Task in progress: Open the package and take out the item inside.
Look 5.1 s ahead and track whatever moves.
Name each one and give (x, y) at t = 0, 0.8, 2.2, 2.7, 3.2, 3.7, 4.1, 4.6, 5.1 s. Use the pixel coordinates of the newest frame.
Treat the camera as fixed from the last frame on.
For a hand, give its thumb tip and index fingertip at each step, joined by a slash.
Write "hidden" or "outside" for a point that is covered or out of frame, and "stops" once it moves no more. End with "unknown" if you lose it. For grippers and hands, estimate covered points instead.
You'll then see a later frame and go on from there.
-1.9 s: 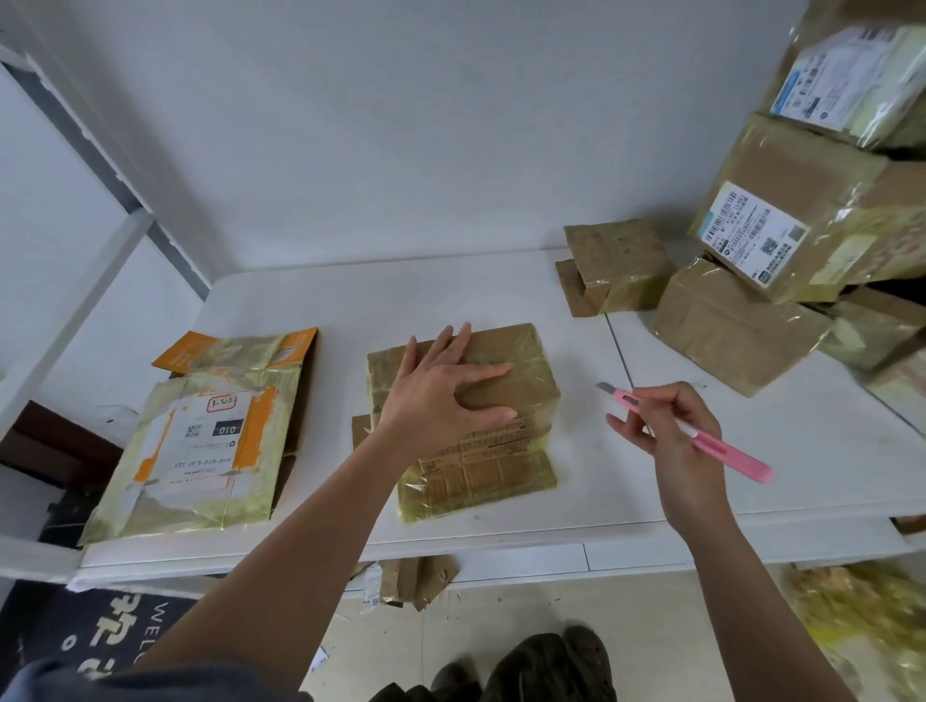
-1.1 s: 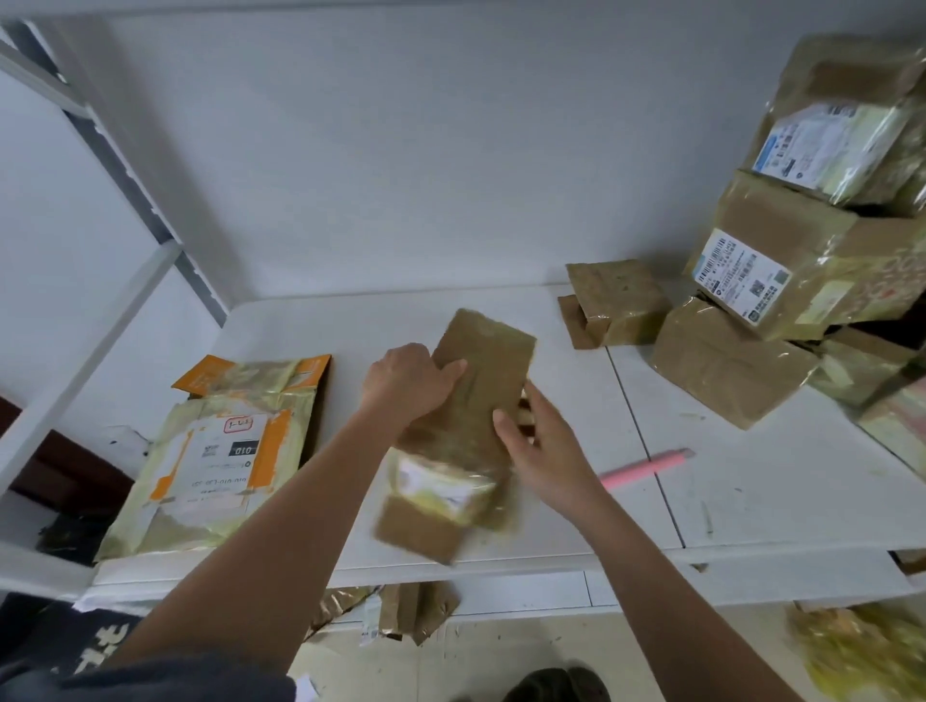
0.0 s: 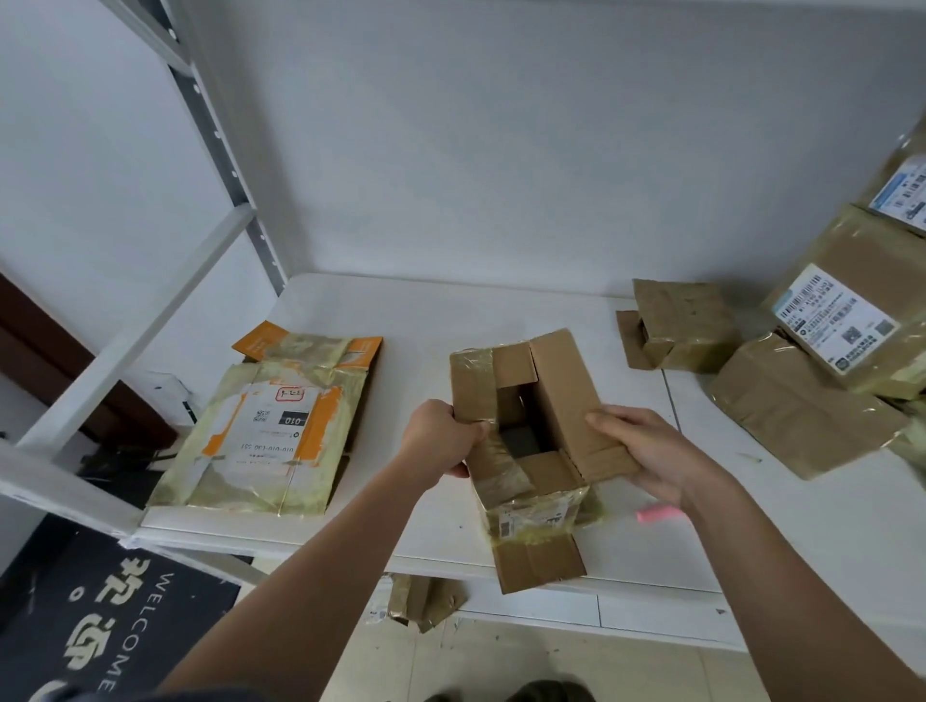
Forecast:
taped cardboard box with fruit picture: (527, 449) (525, 458) (549, 390) (515, 380) (466, 450) (474, 423) (472, 366) (313, 382) (295, 425)
left hand: (484, 425)/(471, 430) (543, 406)/(477, 399) (508, 392)/(444, 366) (406, 399)/(418, 379) (389, 459)/(370, 457) (389, 402)/(378, 366) (332, 357)/(294, 307) (218, 440)/(192, 425) (238, 488)/(264, 413)
right hand: (583, 417)/(569, 416) (560, 446)/(563, 422) (638, 403)/(635, 377) (631, 403)/(615, 355) (543, 506)/(513, 469) (549, 426)/(582, 333) (542, 392)/(547, 363) (365, 414)/(381, 399) (329, 469)/(335, 386)

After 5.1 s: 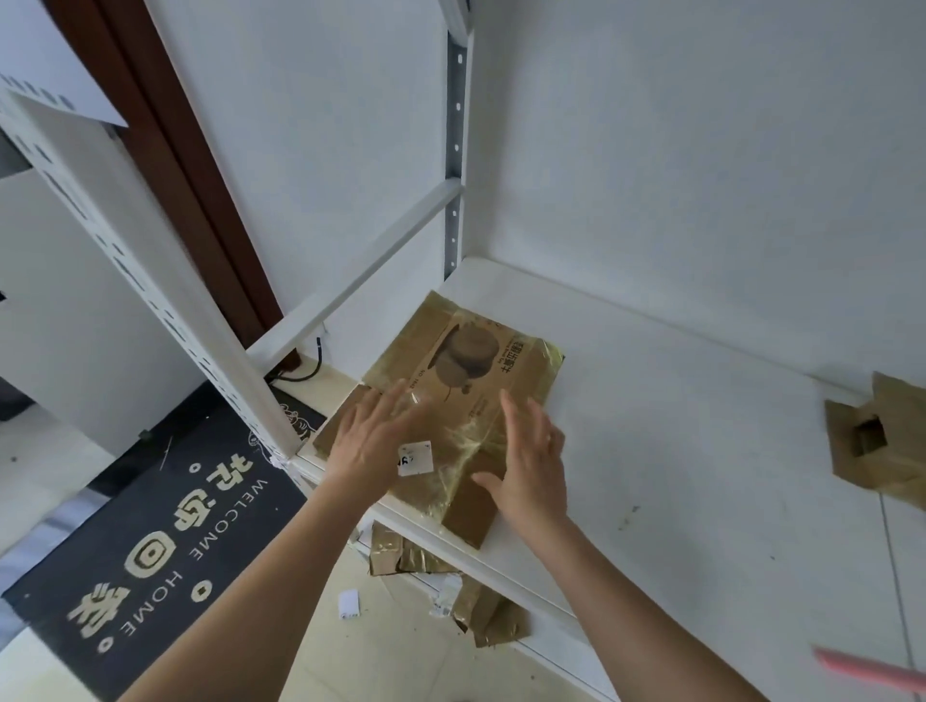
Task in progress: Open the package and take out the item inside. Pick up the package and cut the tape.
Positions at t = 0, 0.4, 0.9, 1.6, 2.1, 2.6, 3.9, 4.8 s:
pink utility knife: (872, 670) (872, 670) (872, 670) (872, 670) (872, 670) (872, 670) (858, 668) (835, 583)
taped cardboard box with fruit picture: (446, 408) (445, 414) (440, 397) (424, 386) stops
small taped box with blue-white label: outside outside outside outside outside outside (646, 416) (689, 509)
left hand: (386, 454)/(429, 390) (447, 461)/(437, 412) (502, 405)/(489, 394) outside outside outside (688, 405)/(648, 423) (741, 523)/(728, 473)
right hand: (475, 468)/(507, 388) (463, 467)/(466, 412) (581, 434)/(580, 395) outside outside outside (889, 672)/(906, 642) (801, 562)/(813, 553)

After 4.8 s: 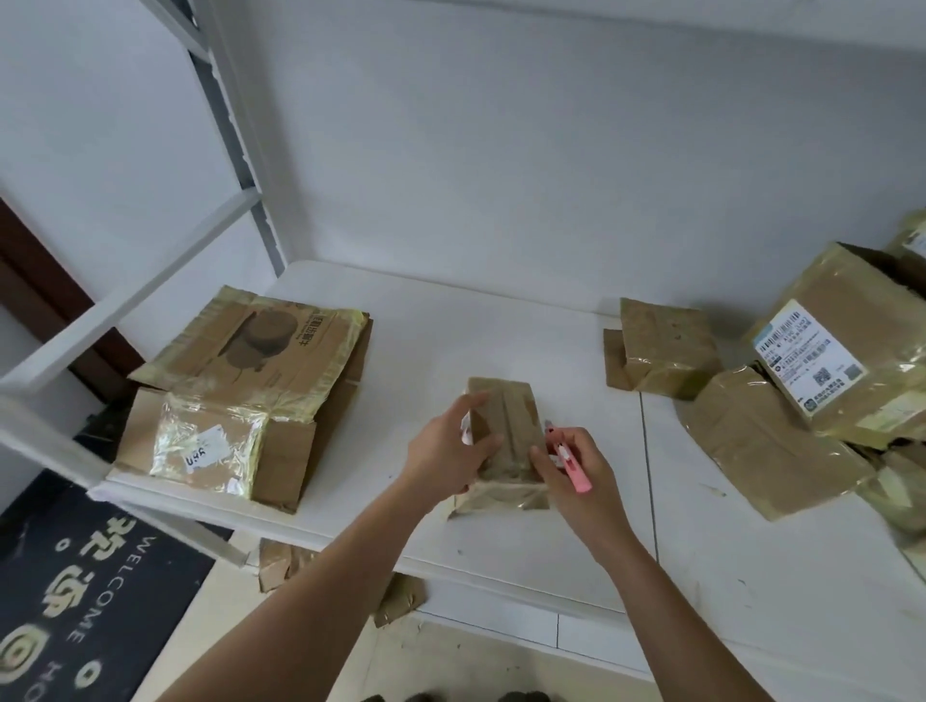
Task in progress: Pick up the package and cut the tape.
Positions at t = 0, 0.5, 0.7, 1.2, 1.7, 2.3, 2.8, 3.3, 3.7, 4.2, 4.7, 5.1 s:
pink utility knife: (569, 462) (582, 397) (580, 416) (569, 422) (561, 417) (570, 470) (602, 525) (609, 525) (636, 509) (609, 507) (594, 537) (635, 531)
small taped box with blue-white label: (502, 441) (518, 456) (518, 456) (515, 457) (514, 457) (512, 457) (523, 460) (506, 480) stops
left hand: (494, 433)/(486, 397) (505, 454)/(496, 417) (507, 456)/(497, 418) (505, 458)/(498, 417) (503, 455)/(498, 419) (504, 457)/(498, 419) (504, 455)/(497, 412) (520, 469)/(466, 413) (512, 476)/(519, 420) (509, 482)/(518, 422) stops
right hand: (533, 451)/(543, 442) (554, 386)/(549, 402) (553, 395)/(554, 405) (546, 396)/(551, 422) (544, 397)/(547, 421) (546, 446)/(556, 475) (580, 489)/(576, 516) (582, 486)/(592, 469) (603, 466)/(602, 475) (578, 462)/(583, 480) (568, 487)/(576, 509) (589, 477)/(596, 494)

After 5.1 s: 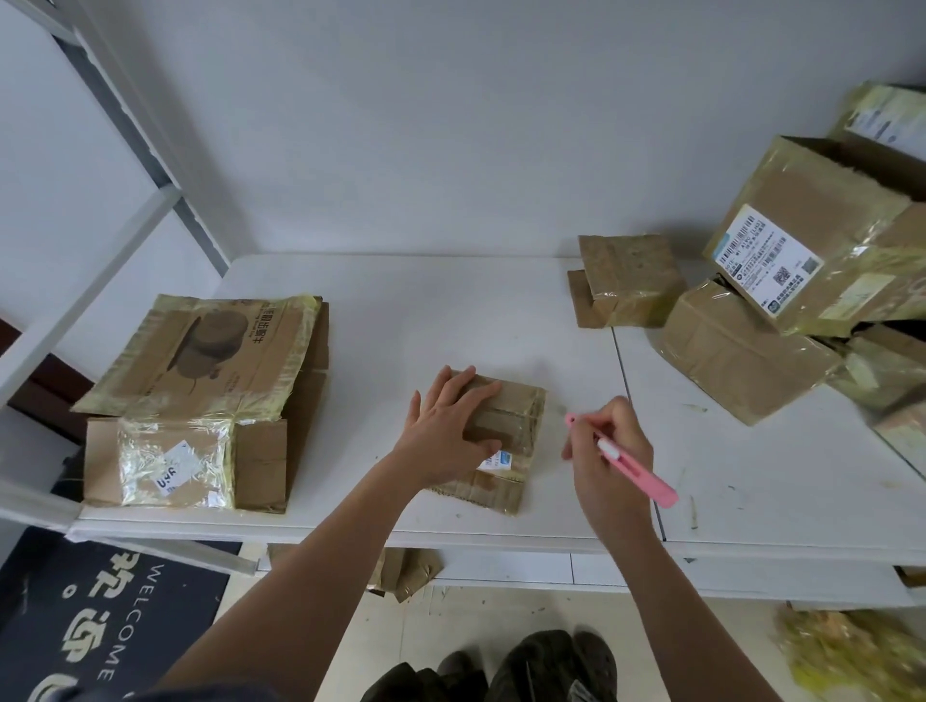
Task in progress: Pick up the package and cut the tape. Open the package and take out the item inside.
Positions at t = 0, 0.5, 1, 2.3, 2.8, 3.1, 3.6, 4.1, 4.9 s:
pink utility knife: (622, 460) (579, 483) (641, 453) (588, 469) (615, 450) (592, 478) (592, 443) stops
small taped box with blue-white label: (493, 439) (487, 431) (471, 435) (468, 435) (468, 440) (461, 428) (451, 427) (449, 429) (462, 421)
left hand: (498, 439)/(498, 382) (469, 423)/(460, 398) (494, 446)/(491, 393) (478, 442)/(491, 396) (471, 448)/(492, 404) (437, 424)/(461, 375) (441, 411)/(411, 386) stops
right hand: (571, 418)/(580, 433) (557, 431)/(558, 444) (597, 411)/(600, 425) (544, 428)/(557, 446) (602, 424)/(597, 421) (591, 435)/(578, 392) (461, 407)/(471, 373) (445, 400)/(471, 380) (499, 365)/(507, 361)

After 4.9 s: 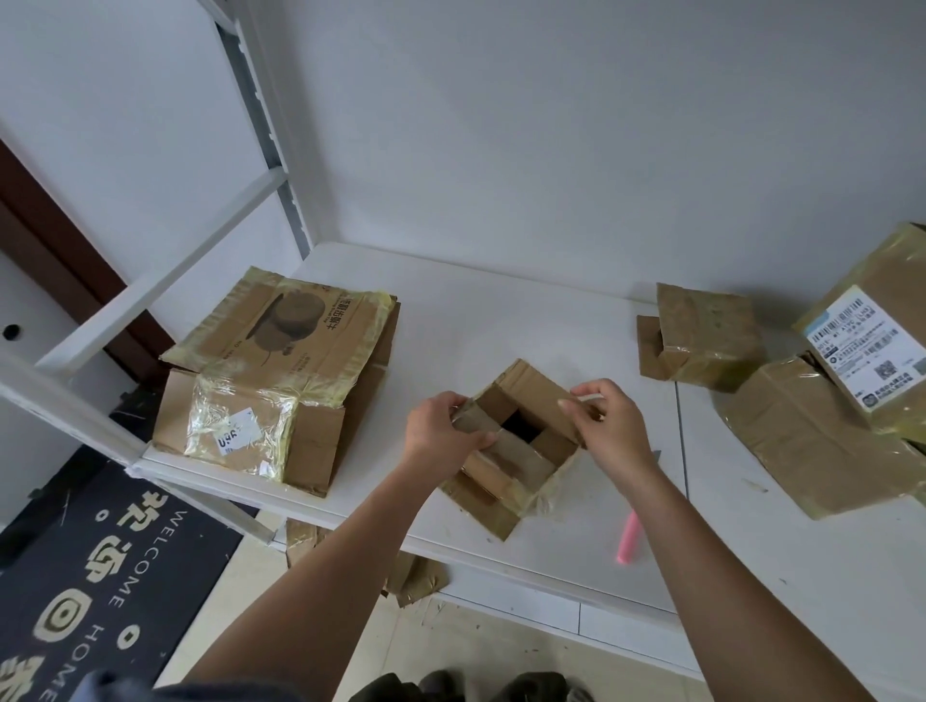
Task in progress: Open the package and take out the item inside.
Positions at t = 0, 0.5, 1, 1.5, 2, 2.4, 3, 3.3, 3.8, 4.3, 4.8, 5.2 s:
small taped box with blue-white label: (511, 446) (538, 423) (548, 432) (545, 446) (526, 415) (509, 462) (505, 456) (478, 401) (440, 422) (447, 425) (436, 417) (436, 417)
left hand: (492, 434)/(470, 405) (495, 432)/(495, 416) (508, 426)/(485, 429) (512, 464)/(503, 407) (495, 415)/(454, 383) (446, 450)/(435, 457) (437, 425)/(450, 412) (378, 365)/(369, 339) (401, 453)/(398, 399) (397, 448)/(427, 404) (407, 434)/(430, 406) (656, 372)/(638, 344)
right hand: (559, 399)/(567, 396) (583, 391)/(593, 420) (597, 396)/(602, 420) (551, 438)/(601, 424) (591, 421)/(582, 371) (555, 520)/(516, 494) (547, 462)/(555, 405) (523, 425)/(533, 377) (467, 438)/(472, 406) (460, 463)/(462, 428) (497, 436)/(483, 413) (758, 382)/(765, 362)

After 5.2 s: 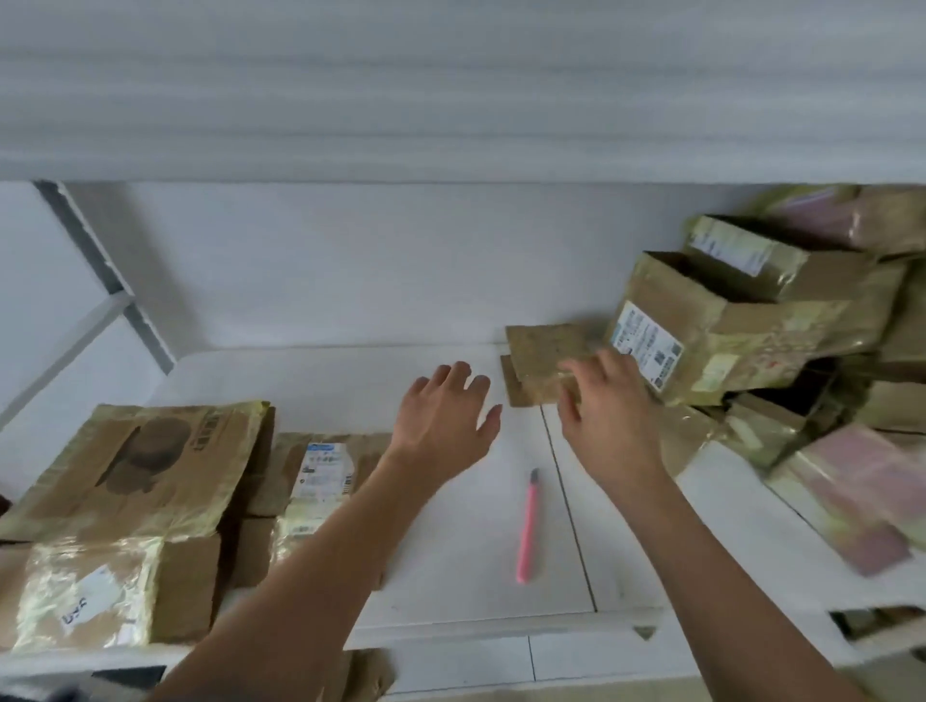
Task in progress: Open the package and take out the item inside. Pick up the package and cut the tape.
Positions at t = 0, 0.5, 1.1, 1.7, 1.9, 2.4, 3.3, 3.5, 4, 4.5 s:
pink utility knife: (528, 527) (528, 527) (528, 527) (528, 527) (528, 527) (566, 481) (548, 407) (537, 411) (525, 422) (562, 488)
taped cardboard box with QR shipping label: (668, 330) (656, 337) (491, 376) (444, 467) (452, 468) (487, 474) (515, 483) (516, 484) (515, 480) (504, 482)
brown cardboard box with red sticker: (683, 434) (683, 434) (683, 434) (599, 452) (624, 440) stops
left hand: (494, 401)/(479, 381) (646, 344)/(630, 334) (466, 339)/(436, 305) (466, 419)/(413, 386) (482, 422)/(428, 383) (500, 438)/(455, 390) (490, 439)/(454, 397) stops
right hand: (568, 390)/(569, 374) (693, 337)/(720, 307) (582, 369)/(572, 375) (530, 500)/(531, 487) (568, 498)/(573, 480) (563, 469)/(543, 463) (517, 387)/(522, 405) (509, 395)/(519, 412) (497, 404)/(513, 418) (520, 470)/(548, 484)

